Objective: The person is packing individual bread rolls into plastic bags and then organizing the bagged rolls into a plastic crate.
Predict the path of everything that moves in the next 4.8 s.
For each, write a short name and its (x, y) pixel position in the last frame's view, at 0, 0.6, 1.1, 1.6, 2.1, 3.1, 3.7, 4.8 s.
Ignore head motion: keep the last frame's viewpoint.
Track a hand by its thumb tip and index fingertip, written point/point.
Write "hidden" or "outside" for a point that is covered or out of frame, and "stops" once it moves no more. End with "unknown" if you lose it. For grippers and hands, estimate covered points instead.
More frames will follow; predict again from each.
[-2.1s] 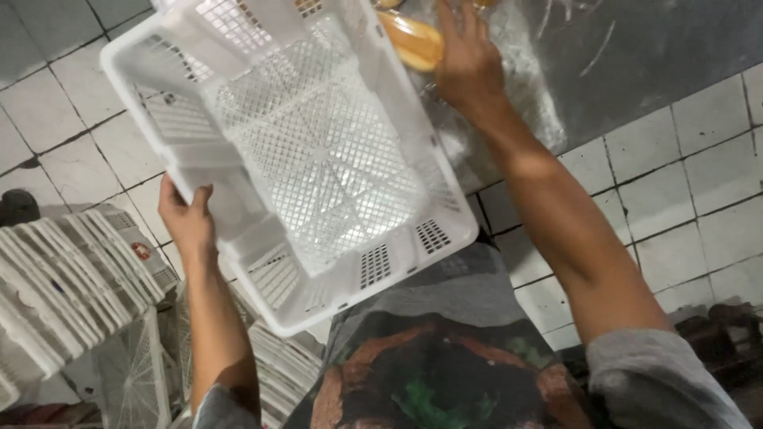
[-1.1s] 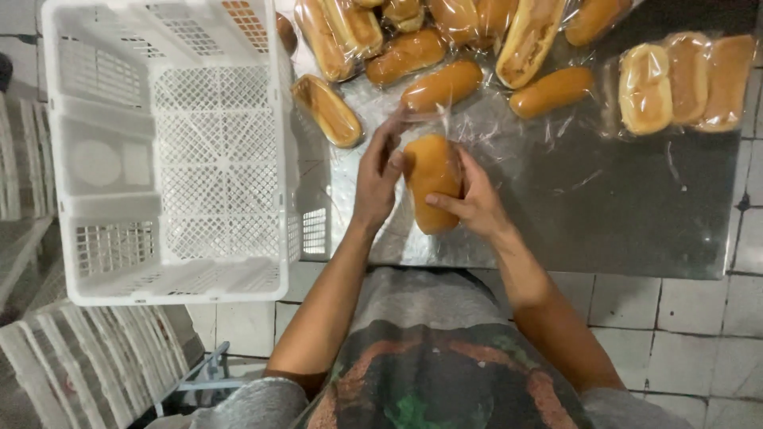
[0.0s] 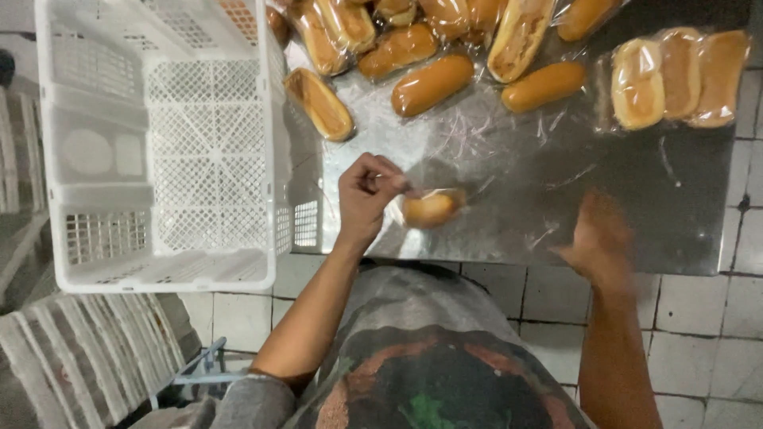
bagged bread roll: (429, 210) (422, 166) (390, 174) (337, 195) (318, 148) (295, 131) (291, 118) (62, 262)
bagged bread roll: (320, 104) (320, 104) (320, 104) (322, 116) (334, 157) (318, 134) (315, 133) (61, 247)
bagged bread roll: (433, 85) (433, 85) (433, 85) (433, 85) (420, 90) (345, 138) (346, 125) (86, 254)
bagged bread roll: hidden hidden hidden hidden hidden (370, 56) (386, 117) (159, 255)
left hand: (406, 180)/(393, 182) (402, 183)/(396, 184) (385, 196)/(364, 183) (328, 204)/(335, 190) (352, 177)/(329, 160) (355, 146)/(318, 146) (351, 158)/(314, 134) (135, 230)/(173, 233)
right hand: (539, 264)/(574, 199) (444, 191)/(449, 188) (398, 211)/(408, 182) (353, 145)/(358, 122) (447, 109)/(422, 65) (389, 66)/(398, 43) (388, 160)/(405, 126) (166, 231)/(197, 240)

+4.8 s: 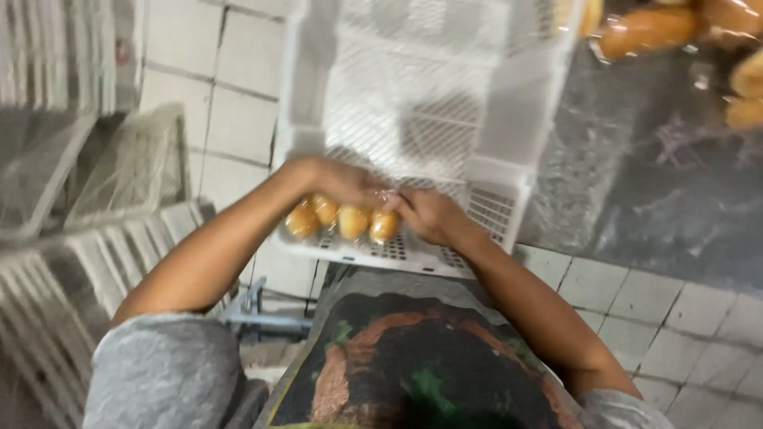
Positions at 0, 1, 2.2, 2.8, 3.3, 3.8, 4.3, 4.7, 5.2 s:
bagged bread roll: (325, 210) (346, 189) (371, 185) stops
bagged bread roll: (352, 222) hidden (376, 215) stops
bagged bread roll: (383, 224) (408, 211) (418, 153) (418, 153) (418, 153) (418, 153) (418, 153) (418, 153) (401, 195)
bagged bread roll: hidden (602, 39) (596, 144) (681, 97) (624, 145) (471, 118) (377, 170) (488, 225) (467, 254)
bagged bread roll: hidden hidden hidden (629, 91) (569, 162) (435, 146) (437, 179) (438, 202) (440, 228)
bagged bread roll: hidden hidden hidden outside outside (372, 162) (418, 191) (447, 210) (414, 222)
left hand: (406, 203)/(397, 201) (395, 253)/(405, 220) (580, 152)/(552, 136) (608, 93)/(598, 80) (522, 167)/(551, 141) (354, 150)/(393, 131) (360, 124)/(384, 111) (479, 182)/(442, 190) (414, 198)/(389, 182)
right hand: (391, 198)/(402, 209) (598, 63)/(603, 60) outside (684, 83)/(668, 78) outside (540, 184)/(513, 139) (426, 190)/(435, 146) (484, 207)/(493, 211) (416, 230)/(426, 185)

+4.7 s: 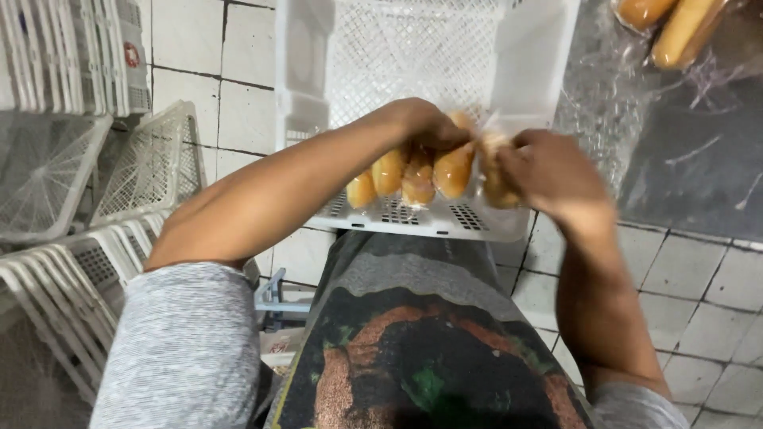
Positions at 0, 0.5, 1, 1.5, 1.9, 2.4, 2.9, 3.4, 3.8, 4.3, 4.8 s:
white plastic crate: (417, 83) (417, 83) (417, 83) (417, 92) (390, 57) stops
bagged bread roll: (361, 188) (361, 188) (331, 192) (336, 170) stops
bagged bread roll: (387, 170) (387, 170) (358, 205) (363, 175) stops
bagged bread roll: (417, 179) (403, 188) (389, 197) (389, 212) (390, 166) (398, 169) (391, 164) (397, 167) stops
bagged bread roll: (498, 173) (477, 205) (485, 207) (486, 211) (486, 211) (490, 176) (493, 142) (500, 143) stops
bagged bread roll: (442, 149) (446, 179) (451, 204) (454, 203) (454, 203) (459, 145) (458, 144) (466, 154) (472, 149) stops
bagged bread roll: (453, 161) (419, 177) (422, 187) (422, 199) (423, 144) (424, 145) (424, 145) (432, 146) (440, 147) stops
bagged bread roll: (689, 30) (689, 30) (689, 30) (689, 30) (689, 30) (689, 30) (689, 30) (689, 30) (689, 30) (700, 81) (753, 129)
left hand: (485, 126)/(448, 144) (420, 159)/(394, 147) (391, 166)/(381, 156) (426, 202)/(434, 162) (411, 153)/(417, 107) (394, 117)/(388, 121) (407, 118)/(407, 114) (435, 165)/(432, 164) (489, 250)/(500, 248) (729, 107)/(685, 79) outside
right hand: (492, 153)/(504, 162) (422, 183)/(430, 140) (432, 169)/(429, 163) (511, 139)/(572, 94) (506, 45)/(526, 14) (443, 133)/(447, 132) (445, 106)/(441, 118) (458, 130)/(444, 127) (565, 48)/(591, 2) (729, 98)/(719, 63) (710, 153)/(728, 89)

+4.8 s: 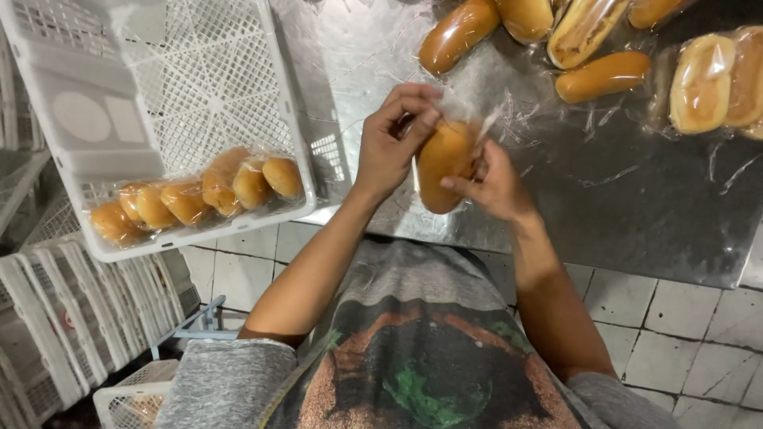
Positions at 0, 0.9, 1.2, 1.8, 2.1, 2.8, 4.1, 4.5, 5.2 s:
bagged bread roll: (445, 164) (456, 220) (436, 232) (460, 209) (465, 131) (402, 154) (383, 156) stops
bagged bread roll: (526, 17) (526, 17) (526, 17) (526, 17) (526, 17) (526, 17) (436, 212) (428, 229) (439, 186)
left hand: (436, 113)/(444, 102) (480, 217)/(474, 200) (462, 202)/(455, 194) (445, 124)/(436, 133) (440, 146)/(429, 150) (397, 162)/(398, 139) (464, 161)/(462, 154) (449, 197)/(444, 188) (405, 122)/(398, 130)
right hand: (442, 185)/(456, 129) (474, 219)/(479, 221) (534, 237)/(535, 234) (515, 149)/(494, 154) (489, 160)/(490, 162) (447, 140)/(441, 119) (499, 161)/(475, 166) (514, 235)/(520, 230) (483, 141)/(474, 146)

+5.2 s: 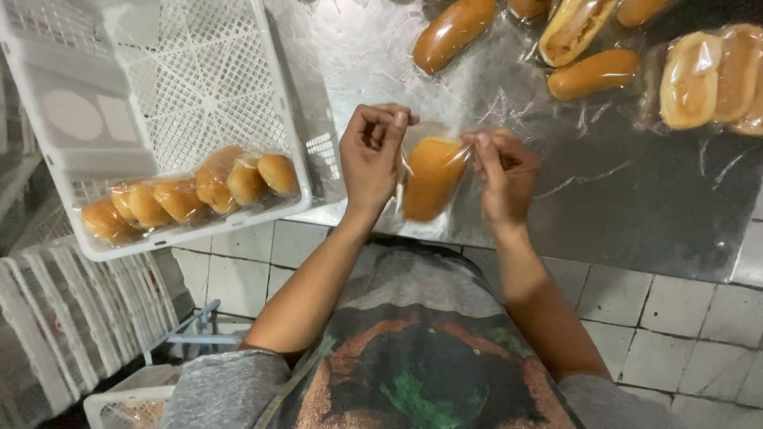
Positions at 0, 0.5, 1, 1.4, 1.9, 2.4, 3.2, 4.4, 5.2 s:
bagged bread roll: (377, 145) (377, 145) (377, 145) (339, 141) (330, 156) (328, 165) stops
bagged bread roll: (453, 33) (453, 33) (453, 33) (435, 40) (372, 137) (354, 143) stops
bagged bread roll: (433, 178) (403, 160) (394, 149) (406, 171) stops
bagged bread roll: (577, 29) (577, 29) (577, 29) (577, 29) (578, 16) (421, 122) (424, 214) (396, 141) (412, 151)
left hand: (399, 116)/(392, 124) (402, 181)/(397, 171) (392, 165)/(396, 157) (389, 179)/(390, 158) (392, 173)/(392, 151) (435, 125)/(419, 112) (449, 188)/(441, 176) (380, 141)/(375, 145) (390, 172)/(379, 154)
right hand: (476, 135)/(468, 141) (433, 181)/(428, 180) (427, 159)/(431, 148) (418, 80)/(433, 69) (562, 41)/(607, 34) (457, 153)/(467, 119) (455, 181)/(452, 182) (437, 162)/(440, 162) (426, 183)/(435, 175)

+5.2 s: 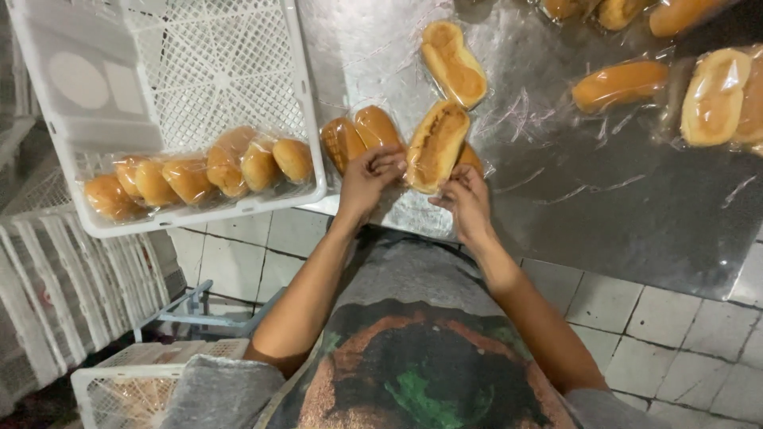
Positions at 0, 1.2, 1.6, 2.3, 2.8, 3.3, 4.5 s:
bagged bread roll: (436, 145) (426, 123) (418, 118) stops
bagged bread roll: (620, 86) (603, 83) (497, 140) (483, 197) (454, 231) (481, 180) (418, 123)
left hand: (407, 165)/(397, 145) (444, 162)/(453, 144) (477, 136)/(487, 114) (468, 131)/(482, 113) (479, 223)/(479, 205) (464, 127)/(453, 121) (416, 153)/(426, 137)
right hand: (441, 179)/(450, 171) (580, 101)/(605, 66) (582, 148)/(578, 114) (488, 174)/(494, 142) (473, 225)/(482, 217) (491, 180)/(501, 171) (440, 112)/(438, 91)

